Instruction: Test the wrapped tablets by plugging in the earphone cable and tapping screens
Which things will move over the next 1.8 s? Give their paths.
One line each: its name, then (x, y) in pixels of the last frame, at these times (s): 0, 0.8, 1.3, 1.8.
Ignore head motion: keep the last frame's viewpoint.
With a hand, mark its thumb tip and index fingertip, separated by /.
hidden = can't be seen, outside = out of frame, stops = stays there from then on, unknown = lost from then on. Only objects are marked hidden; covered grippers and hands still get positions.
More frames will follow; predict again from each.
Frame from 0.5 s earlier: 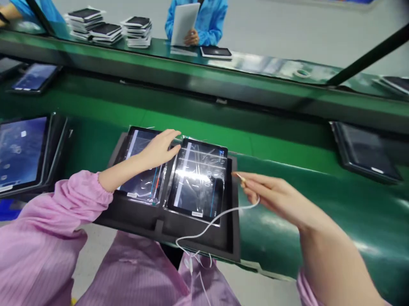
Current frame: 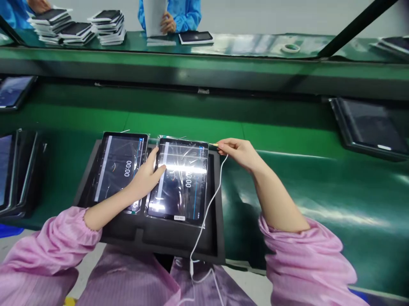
white earphone cable: (206, 217) (202, 216) (199, 250) (203, 247)
wrapped tablet with one label: (179, 181) (181, 179) (184, 194) (184, 192)
left hand: (163, 165)/(158, 147) (151, 173)/(157, 147) (151, 192)/(162, 164) (153, 206)/(166, 186)
right hand: (216, 146)/(215, 147) (210, 149)/(211, 148) (218, 212)/(206, 208) (197, 300)/(185, 298)

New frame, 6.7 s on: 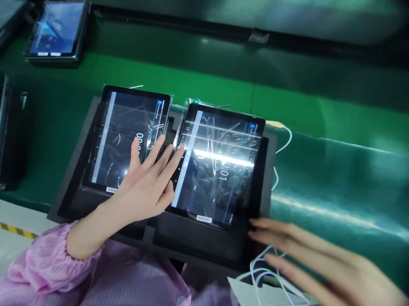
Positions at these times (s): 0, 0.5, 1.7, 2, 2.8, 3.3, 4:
white earphone cable: (272, 247) (279, 214) (209, 200) (200, 198) (195, 198) (199, 192) (177, 214)
wrapped tablet with one label: (128, 142) (128, 142) (139, 143) (141, 144) (144, 146) (145, 148) (144, 135)
left hand: (167, 177)/(183, 148) (172, 170)/(187, 136) (111, 112)/(111, 92) (109, 109)/(108, 98) (117, 116)/(110, 98) (113, 109)/(112, 98) (112, 109)/(112, 95)
right hand: (275, 256)/(247, 238) (284, 103)/(253, 112) unknown

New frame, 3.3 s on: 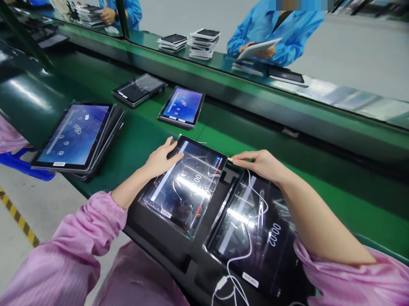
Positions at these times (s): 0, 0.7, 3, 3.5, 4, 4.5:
white earphone cable: (243, 255) (237, 274) hidden hidden hidden hidden
wrapped tablet with one label: (187, 185) (186, 173) (192, 176) (190, 177) stops
left hand: (183, 154)/(178, 142) (177, 150)/(178, 138) (177, 159)/(180, 143) (175, 168)/(178, 146) (174, 172)/(176, 146) (177, 163)/(176, 146)
right hand: (229, 161)/(227, 160) (250, 245)/(225, 238) unknown

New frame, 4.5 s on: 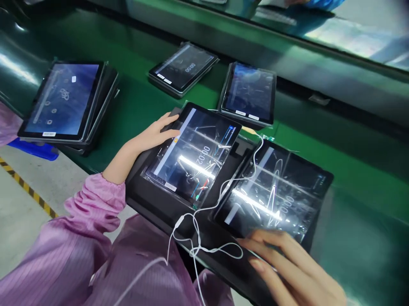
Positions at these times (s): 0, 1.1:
left hand: (180, 135)/(179, 116) (158, 162)/(158, 150)

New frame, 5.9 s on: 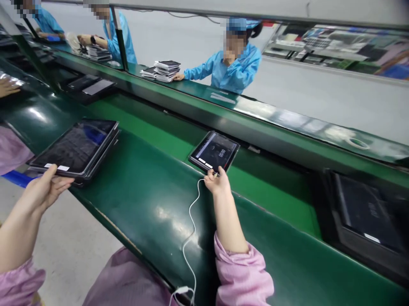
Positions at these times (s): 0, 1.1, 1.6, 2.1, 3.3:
white earphone cable: (190, 234) (199, 215) hidden hidden (217, 273)
wrapped tablet with two labels: (215, 153) (227, 170) (224, 184) (190, 227) (193, 228)
left hand: (61, 167)/(71, 174) (201, 160)/(204, 169) (202, 177)/(205, 182) (160, 229)/(166, 223) (181, 197)/(183, 185)
right hand: (218, 165)/(215, 170) (223, 181)/(222, 184) unknown

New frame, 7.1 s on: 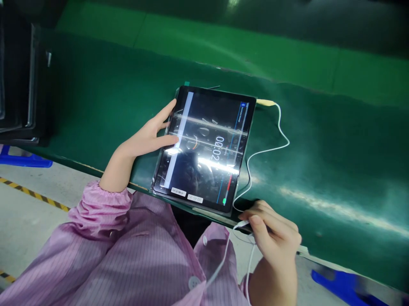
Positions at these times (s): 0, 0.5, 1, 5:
white earphone cable: (249, 178) (250, 179) (249, 180) (244, 191)
wrapped tablet with two labels: (206, 149) (205, 148) (206, 150) outside
left hand: (180, 142)/(182, 98) (177, 131)/(180, 98) (178, 133)/(181, 98) (241, 164)/(230, 136)
right hand: (247, 213)/(243, 223) (247, 210)/(242, 221) (249, 210)/(243, 221) (233, 122)/(233, 132)

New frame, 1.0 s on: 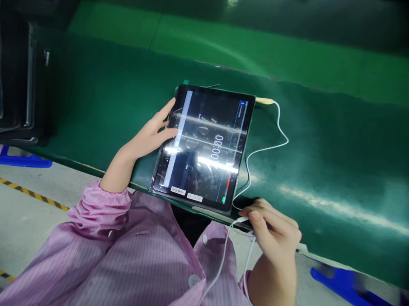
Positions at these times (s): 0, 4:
white earphone cable: (248, 178) (244, 189)
wrapped tablet with two labels: (204, 148) outside
left hand: (177, 132)/(180, 97) (240, 162)/(229, 135)
right hand: (248, 208)/(242, 219) (232, 121)/(232, 131)

